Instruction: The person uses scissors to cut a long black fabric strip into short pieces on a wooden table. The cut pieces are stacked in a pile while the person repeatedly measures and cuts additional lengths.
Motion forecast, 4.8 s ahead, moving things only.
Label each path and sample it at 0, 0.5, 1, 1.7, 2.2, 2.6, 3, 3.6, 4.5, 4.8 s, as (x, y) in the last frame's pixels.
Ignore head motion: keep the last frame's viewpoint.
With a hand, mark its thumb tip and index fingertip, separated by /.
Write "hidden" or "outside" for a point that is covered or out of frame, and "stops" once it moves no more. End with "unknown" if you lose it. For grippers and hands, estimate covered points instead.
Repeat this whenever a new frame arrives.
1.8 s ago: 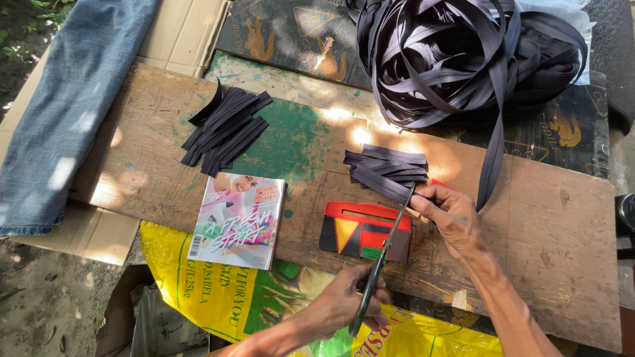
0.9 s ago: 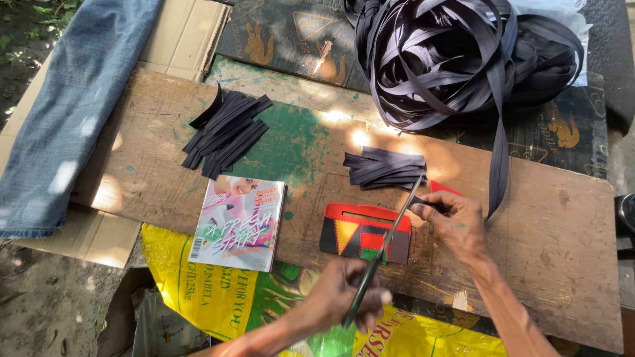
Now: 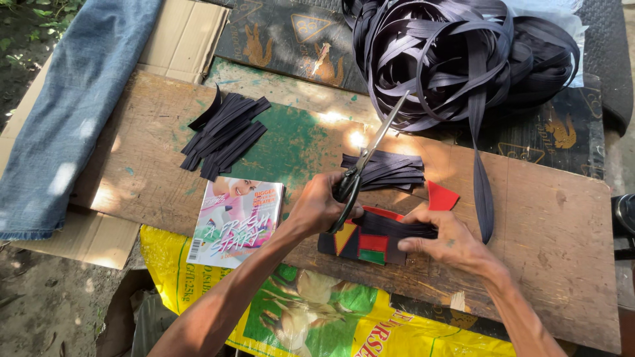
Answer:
black-handled scissors: (361, 164) (347, 155) (350, 158) (351, 160) (350, 231) (383, 256) (384, 257) (379, 259) (364, 179) (371, 171)
long black fabric strip: (482, 193) (480, 191) (479, 193) (479, 193) (471, 178) (471, 176) (471, 178) (471, 179) (456, 177) (453, 174)
left hand: (360, 212)/(346, 201) (335, 194)/(334, 182) (326, 192)/(330, 188) (337, 189)/(332, 183) (354, 260)/(360, 253) (383, 311)/(385, 285) (384, 305)/(386, 283) (388, 299)/(379, 299) (381, 215)/(370, 206) (376, 213)/(358, 202)
right hand: (402, 245)/(403, 227) (409, 215)/(411, 217) (409, 214)/(412, 213) (408, 215)/(411, 214) (417, 196)/(416, 193) (418, 199)/(417, 195) (416, 199)/(414, 197) (414, 209)/(415, 191) (422, 238)/(418, 234) (418, 231)/(419, 232)

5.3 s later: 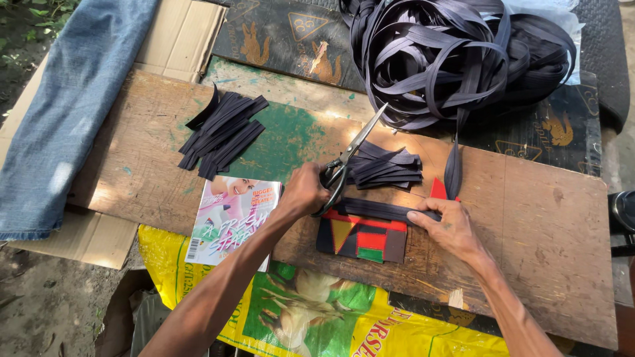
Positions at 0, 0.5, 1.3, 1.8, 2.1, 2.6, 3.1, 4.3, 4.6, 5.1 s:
black-handled scissors: (345, 159) (349, 162) (353, 160) (350, 161) (336, 180) (385, 264) (384, 265) (347, 177) (349, 101) (330, 110)
long black fabric strip: (453, 172) (454, 172) (455, 170) (452, 171) (452, 174) (447, 166) (443, 166) (445, 156) (443, 151) (443, 156)
left hand: (332, 194)/(330, 183) (330, 194)/(329, 186) (333, 193)/(331, 183) (339, 187)/(335, 179) (338, 218)/(340, 207) (386, 320)/(387, 294) (385, 313)/(387, 290) (348, 217)/(336, 215) (343, 136)/(331, 133) (343, 146)/(330, 141)
right hand: (412, 216)/(415, 214) (408, 216)/(411, 213) (408, 216)/(412, 213) (407, 213)/(412, 213) (414, 205)/(413, 201) (422, 202)/(421, 200) (422, 203)/(419, 201) (427, 189)/(430, 185) (417, 184)/(420, 185) (411, 190)/(411, 187)

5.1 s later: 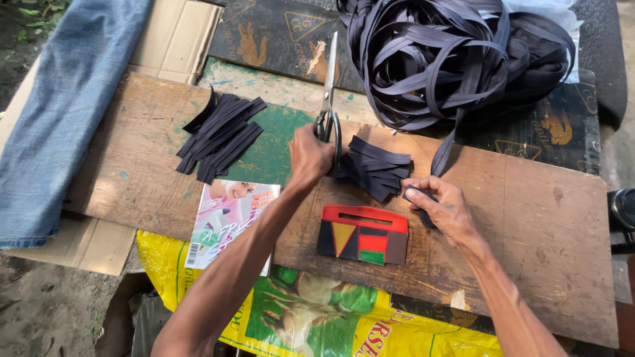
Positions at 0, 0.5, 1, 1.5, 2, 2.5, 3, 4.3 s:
black-handled scissors: (327, 111) (375, 177) (345, 161) (349, 162) (349, 163) (340, 153) (367, 272) (374, 262)
long black fabric strip: (442, 157) (444, 170) (509, 183) (516, 186) (515, 186) (518, 186) stops
left hand: (341, 148)/(328, 143) (390, 215)/(378, 201) (340, 200)/(332, 187) (328, 194)/(329, 186) (337, 191)/(331, 187) (334, 177)/(335, 170) (370, 329)/(372, 297) (385, 299)/(375, 298)
right hand: (410, 191)/(409, 187) (390, 223)/(397, 198) (412, 225)/(414, 221) (407, 218)/(410, 215) (406, 217)/(409, 213) (407, 209)/(408, 206) (409, 196)/(407, 192) (409, 203)/(410, 196)

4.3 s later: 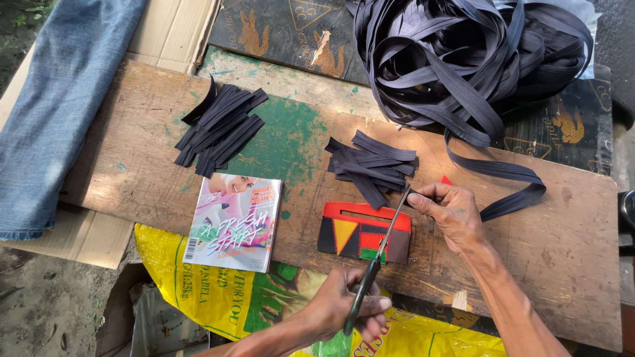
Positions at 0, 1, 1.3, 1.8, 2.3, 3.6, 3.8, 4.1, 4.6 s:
black-handled scissors: (376, 262) (314, 128) (386, 164) (352, 158) (354, 159) (364, 276) (373, 266) stops
long black fabric strip: (531, 190) (542, 193) (514, 194) (498, 198) (499, 199) (479, 199) stops
left hand: (386, 301)/(376, 299) (315, 161)/(309, 146) (392, 210)/(377, 193) (334, 189)/(331, 180) (336, 191)/(332, 182) (367, 334)/(370, 300) (374, 316)/(376, 287) (376, 309)/(379, 281) (378, 300)/(376, 288)
right hand: (414, 201)/(414, 195) (418, 199)/(421, 189) (393, 219)/(398, 195) (411, 216)/(413, 214) (410, 214)/(413, 212) (413, 196)/(411, 191) (413, 199)/(409, 193) stops

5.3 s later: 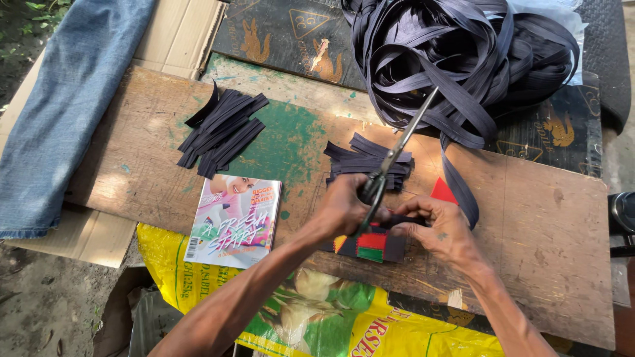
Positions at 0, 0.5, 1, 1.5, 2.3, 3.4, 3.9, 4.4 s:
black-handled scissors: (383, 171) (344, 160) (346, 162) (338, 152) (372, 265) (345, 258) (350, 219) (366, 170)
long black fabric strip: (461, 193) (466, 185) (464, 185) (460, 177) (456, 170) (467, 178) (457, 179) (441, 182)
left hand: (388, 215)/(374, 202) (331, 194)/(329, 185) (332, 193)/(330, 184) (333, 177)/(331, 174) (373, 312)/(376, 284) (353, 293)/(348, 293) (367, 250)/(353, 244) (366, 209)/(352, 197)
right hand: (397, 231)/(398, 217) (406, 215)/(410, 211) (405, 216)/(409, 212) (406, 209)/(407, 204) (409, 201)/(407, 194) (489, 221)/(477, 210) (445, 246)/(444, 235) (406, 228)/(409, 224)

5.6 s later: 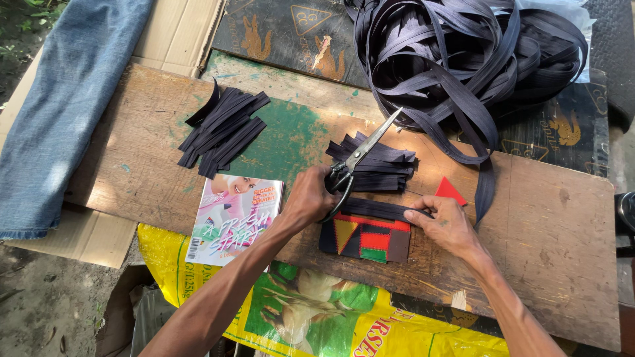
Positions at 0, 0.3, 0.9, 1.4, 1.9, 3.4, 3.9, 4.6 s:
black-handled scissors: (350, 164) (351, 162) (354, 270) (374, 256) (373, 255) (347, 156) (352, 158) (342, 151)
long black fabric strip: (485, 188) (485, 188) (481, 186) (476, 186) (477, 186) (455, 159) (455, 161) (449, 160)
left hand: (336, 195)/(334, 185) (335, 195)/(334, 185) (355, 325)/(360, 293) (379, 297)/(377, 281) (376, 296)/(374, 286) (332, 194)/(329, 184) (329, 192)/(333, 183) (326, 181)/(330, 174)
right hand: (407, 214)/(410, 213) (407, 214)/(409, 213) (407, 193)/(407, 191) (408, 200)/(406, 197) (407, 200)/(405, 198) (409, 220)/(413, 216) (406, 217)/(409, 215) (402, 212)/(403, 211)

